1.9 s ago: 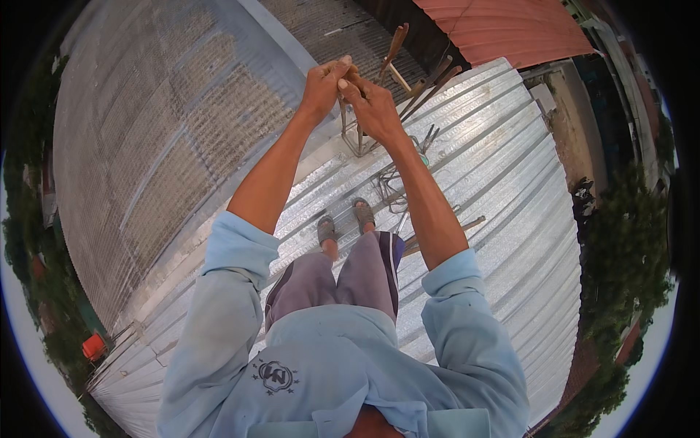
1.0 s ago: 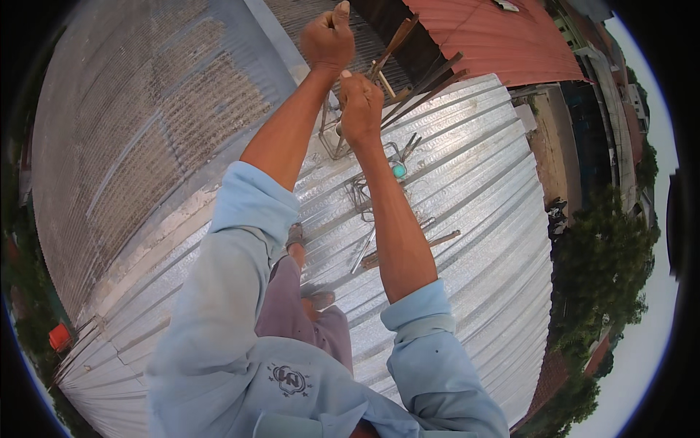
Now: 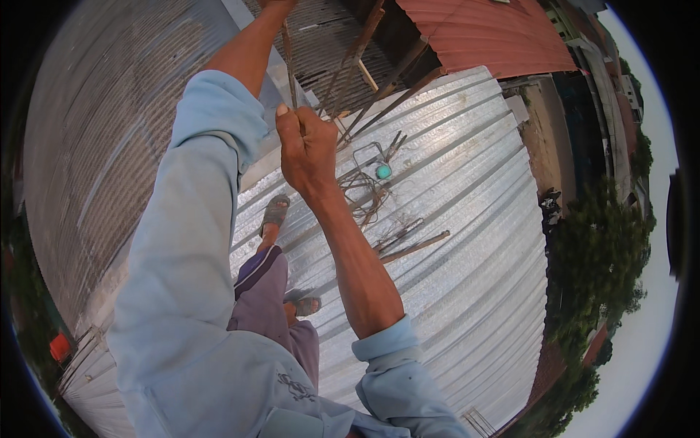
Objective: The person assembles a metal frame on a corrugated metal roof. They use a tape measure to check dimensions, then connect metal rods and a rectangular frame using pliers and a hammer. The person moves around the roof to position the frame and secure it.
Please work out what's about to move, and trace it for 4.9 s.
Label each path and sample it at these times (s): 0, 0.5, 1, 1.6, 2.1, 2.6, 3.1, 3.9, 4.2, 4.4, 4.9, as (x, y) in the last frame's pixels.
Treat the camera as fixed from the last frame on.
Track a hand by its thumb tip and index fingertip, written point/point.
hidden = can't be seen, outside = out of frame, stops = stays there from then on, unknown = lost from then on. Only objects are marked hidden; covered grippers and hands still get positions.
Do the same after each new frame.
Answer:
rusty rebar rod: (290, 66) (287, 79) (258, 92) (273, 98) (291, 64) (290, 63) (290, 65) (259, 99) (267, 92) (272, 98) (279, 96)
rusty rebar rod: (306, 142) (297, 124) (285, 125) (297, 113) (304, 134) (304, 148) (302, 120) (273, 125) (286, 121) (301, 126) (348, 146)
left hand: outside outside (301, 18)/(307, 38) outside outside outside outside (312, 29)/(305, 55) (319, 26)/(291, 57) (306, 21)/(286, 53) (281, 15)/(277, 46)
right hand: (279, 106)/(288, 137) (279, 88)/(294, 120) (305, 78)/(302, 110) (284, 91)/(298, 128) (284, 113)/(296, 149) (284, 127)/(295, 162) (280, 91)/(290, 125) (264, 85)/(281, 100) (280, 94)/(302, 123) (308, 100)/(330, 134) (387, 128)/(402, 158)

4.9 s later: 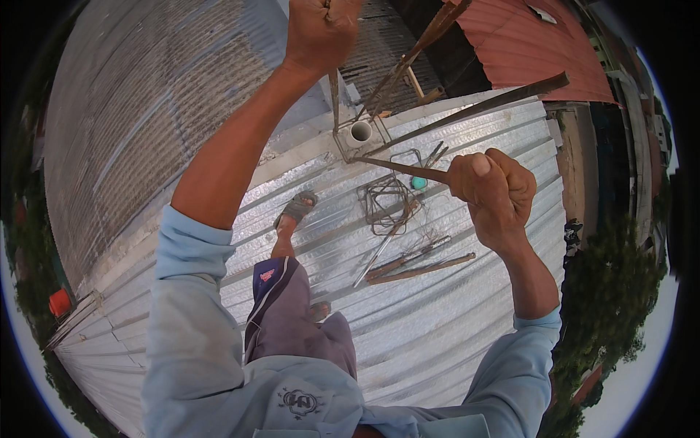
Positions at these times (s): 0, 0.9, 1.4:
rusty rebar rod: (421, 172) (411, 173) (408, 146)
left hand: outside/(339, 21) outside/(328, 30) (372, 3)/(353, 40)
right hand: (480, 162)/(483, 200) (470, 153)/(476, 192) (445, 115)/(456, 161)

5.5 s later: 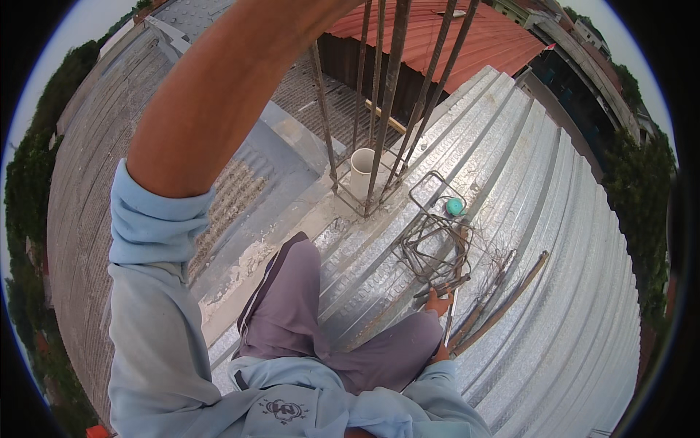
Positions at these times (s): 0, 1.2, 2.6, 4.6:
metal pliers: (443, 288) (474, 314) (393, 236) (395, 222)
right hand: (452, 292)/(467, 294) (467, 325)/(469, 329) (405, 270)/(413, 250) (401, 266)/(404, 268)

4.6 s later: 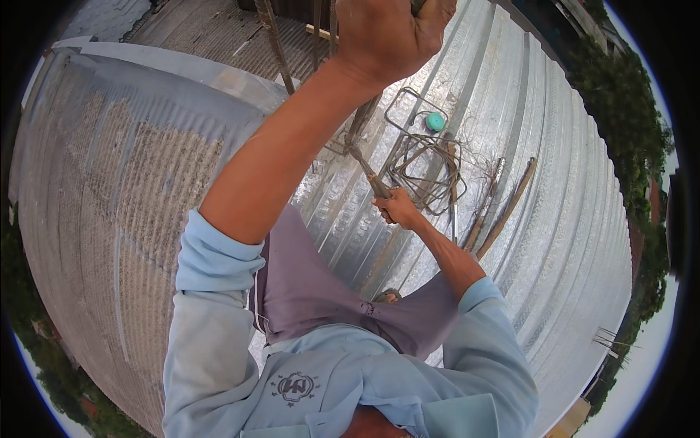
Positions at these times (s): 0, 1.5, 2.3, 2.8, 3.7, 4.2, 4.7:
teal and pink tape measure: (434, 122) (434, 122) (434, 122) (434, 114) (433, 122) (441, 107) (506, 262)
metal pliers: (370, 175) (454, 193) (399, 247) stops
left hand: outside outside/(417, 1) outside outside outside outside (347, 71)/(323, 52)
right hand: (374, 205)/(378, 205) (451, 212)/(452, 210) (435, 191)/(438, 187) (425, 119)/(429, 112) (423, 125)/(429, 122) (448, 107)/(446, 109) (500, 242)/(489, 243)

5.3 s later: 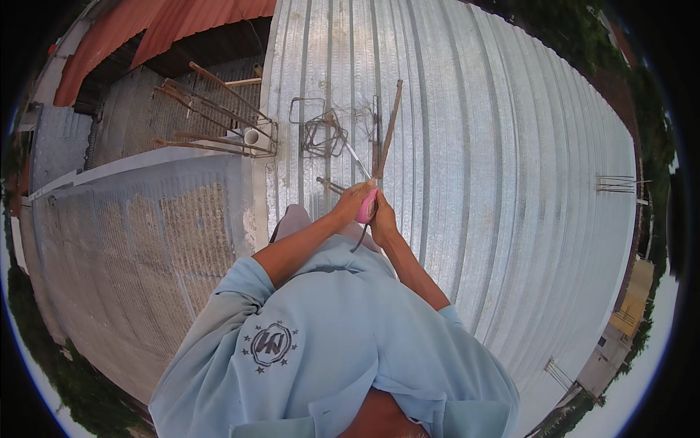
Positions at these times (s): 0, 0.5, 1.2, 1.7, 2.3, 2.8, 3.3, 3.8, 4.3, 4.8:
teal and pink tape measure: (366, 206) (341, 179) (282, 79) (281, 59) outside outside (281, 41) (287, 88) (280, 102) (280, 103)
left hand: (370, 185)/(375, 189) (347, 166)/(353, 166) (314, 124)/(311, 123) (294, 126)/(293, 134) (283, 50)/(279, 60) (276, 63)/(274, 73) (281, 76)/(280, 82) (291, 121)/(290, 126) (281, 132)/(279, 136) (283, 132)/(281, 136)
right hand: (378, 191)/(364, 192) (349, 164)/(347, 171) (462, 28)/(463, 29) outside outside outside (291, 31)/(292, 34) (285, 47)/(286, 50) stops

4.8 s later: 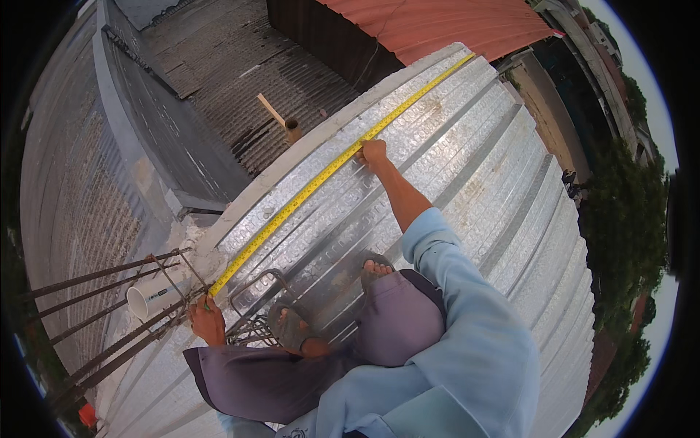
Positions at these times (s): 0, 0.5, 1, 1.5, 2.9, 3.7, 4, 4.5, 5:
teal and pink tape measure: (207, 302) (213, 294) (210, 294) (212, 288) (213, 285) (211, 284) (211, 285) (212, 286) (225, 295)
left hand: (210, 298)/(205, 296) (214, 291)/(210, 290) (209, 295)/(205, 293) (206, 291)/(204, 289) (207, 294)/(206, 293) (207, 288)/(204, 288) (207, 289)/(205, 288) (206, 290)/(204, 289) (221, 299)/(219, 297)
right hand: (361, 141)/(358, 145) (369, 139)/(368, 140) (375, 135)/(374, 136) (375, 132)/(374, 132) (375, 132)/(373, 131) (375, 132)/(374, 132) (375, 133)/(372, 133) (375, 133)/(373, 132) (381, 122)/(380, 124)

